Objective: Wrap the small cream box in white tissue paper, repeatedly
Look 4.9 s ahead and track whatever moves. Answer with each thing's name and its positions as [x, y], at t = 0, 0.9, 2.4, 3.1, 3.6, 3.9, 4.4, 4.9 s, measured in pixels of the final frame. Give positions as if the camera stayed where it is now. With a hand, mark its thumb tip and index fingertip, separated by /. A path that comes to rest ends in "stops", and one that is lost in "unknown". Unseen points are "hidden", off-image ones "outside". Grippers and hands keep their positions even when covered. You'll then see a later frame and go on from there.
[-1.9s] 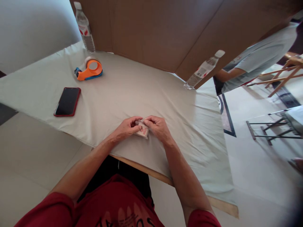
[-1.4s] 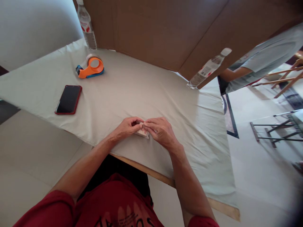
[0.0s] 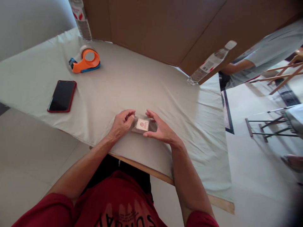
small cream box: [142, 125] [139, 123] [141, 126] [138, 134] [137, 134] [137, 133] [141, 132] [142, 130]
white tissue paper: [142, 125] [140, 123] [139, 121] [138, 124] [141, 121] [140, 121] [145, 116] [145, 115]
left hand: [133, 115]/[136, 112] [132, 115]/[133, 107] [138, 125]/[138, 106] [137, 119]/[140, 113] [131, 114]/[135, 109] [138, 121]/[134, 113] [132, 110]/[130, 112] [131, 103]/[131, 105]
right hand: [142, 135]/[145, 110] [139, 129]/[141, 112] [148, 103]/[145, 107] [154, 103]/[154, 105] [158, 110]/[157, 114] [153, 107]/[150, 111] [165, 106]/[164, 109] [146, 126]/[144, 117]

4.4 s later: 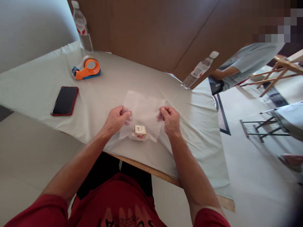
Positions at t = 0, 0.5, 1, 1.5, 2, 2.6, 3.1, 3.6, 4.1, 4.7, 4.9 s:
small cream box: [140, 131] [140, 129] [175, 131] [178, 134] [178, 134] [178, 134] [175, 131] [147, 124] [143, 125] stops
white tissue paper: [143, 115] [143, 115] [141, 119] [145, 123] stops
left hand: [130, 112]/[129, 114] [129, 106]/[130, 107] [132, 106]/[131, 107] [127, 110]/[124, 99] [115, 146]/[118, 134] [141, 133]/[144, 126] [143, 142]/[144, 126] [136, 143]/[136, 124] [135, 145]/[134, 123] [123, 144]/[134, 137] [127, 141]/[133, 140]
right hand: [160, 107]/[159, 110] [144, 126]/[142, 118] [173, 132]/[178, 124] [157, 127]/[153, 126] [161, 167]/[154, 160] [150, 136]/[147, 131] [170, 132]/[174, 125] [144, 128]/[145, 119] [141, 129]/[142, 118] stops

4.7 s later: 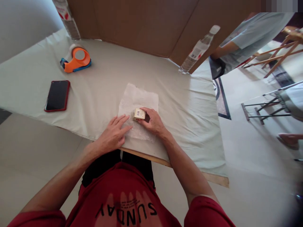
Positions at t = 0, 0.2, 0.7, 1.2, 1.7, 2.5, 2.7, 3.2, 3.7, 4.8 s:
small cream box: [140, 115] [140, 115] [140, 115] [141, 114] [141, 114] [139, 120] [139, 123] [136, 122] [127, 121] [133, 122]
white tissue paper: [138, 112] [140, 113] [142, 109] [143, 105] [142, 105] [142, 109] [143, 111] [141, 109] [139, 109] [143, 108]
left hand: [121, 135]/[132, 127] [125, 132]/[131, 130] [131, 117]/[131, 118] [134, 114]/[135, 110] [135, 114]/[133, 112] [138, 115]/[135, 116] [137, 118]/[134, 119] [137, 117]/[134, 118] [120, 119]/[122, 113] [132, 115]/[130, 114]
right hand: [138, 120]/[138, 109] [138, 120]/[139, 108] [146, 125]/[145, 109] [147, 113]/[148, 115] [146, 113]/[149, 116] [145, 116]/[148, 118] [144, 120]/[146, 121] [141, 123]/[137, 123] [136, 126]/[133, 123] [135, 124]/[135, 120]

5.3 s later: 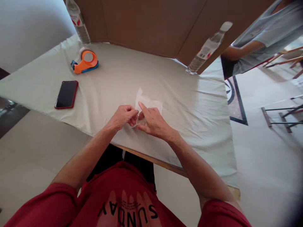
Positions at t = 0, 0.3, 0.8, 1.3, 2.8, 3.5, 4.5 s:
small cream box: [138, 121] [143, 122] [145, 124] [146, 124] [143, 125] stops
white tissue paper: [147, 108] [150, 113] [148, 114] [146, 112] [143, 113] [144, 112] [144, 121]
left hand: [137, 113]/[136, 116] [137, 120]/[142, 122] [141, 124]/[143, 121] [143, 126]/[143, 124] [143, 125]/[144, 119] [143, 124]/[146, 123] [142, 125]/[137, 108]
right hand: [136, 125]/[135, 104] [152, 124]/[153, 111] [149, 125]/[162, 112] [149, 122]/[157, 108] [151, 119]/[148, 115] [150, 108]/[151, 105] [148, 123]/[147, 123]

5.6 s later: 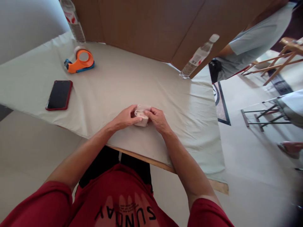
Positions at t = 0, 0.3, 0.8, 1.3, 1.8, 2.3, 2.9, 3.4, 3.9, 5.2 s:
left hand: [141, 118]/[141, 109] [141, 114]/[139, 104] [141, 116]/[138, 105] [140, 116]/[139, 104] [140, 117]/[139, 105] [140, 115]/[140, 106] [139, 115]/[141, 109] [138, 115]/[142, 109] [132, 107]/[133, 101] [132, 110]/[136, 107]
right hand: [144, 110]/[144, 113] [144, 111]/[143, 110] [141, 115]/[143, 108] [141, 116]/[145, 106] [143, 113]/[141, 110] [142, 113]/[140, 116] [141, 117]/[137, 116] [146, 117]/[145, 113] [137, 122]/[139, 108] [143, 114]/[141, 114]

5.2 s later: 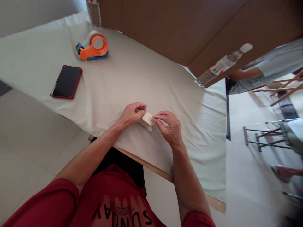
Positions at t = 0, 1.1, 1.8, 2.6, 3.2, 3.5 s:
white tissue paper: [147, 121] [147, 121] [147, 121] [147, 121] [151, 119] [153, 116]
left hand: [143, 111]/[147, 108] [144, 113]/[148, 110] [144, 114]/[147, 108] [144, 115]/[147, 108] [146, 118]/[149, 107] [147, 120]/[151, 103]
right hand: [154, 118]/[152, 118] [152, 119]/[150, 119] [152, 118]/[151, 121] [152, 114]/[151, 118] [156, 109]/[155, 112] [163, 101]/[162, 104]

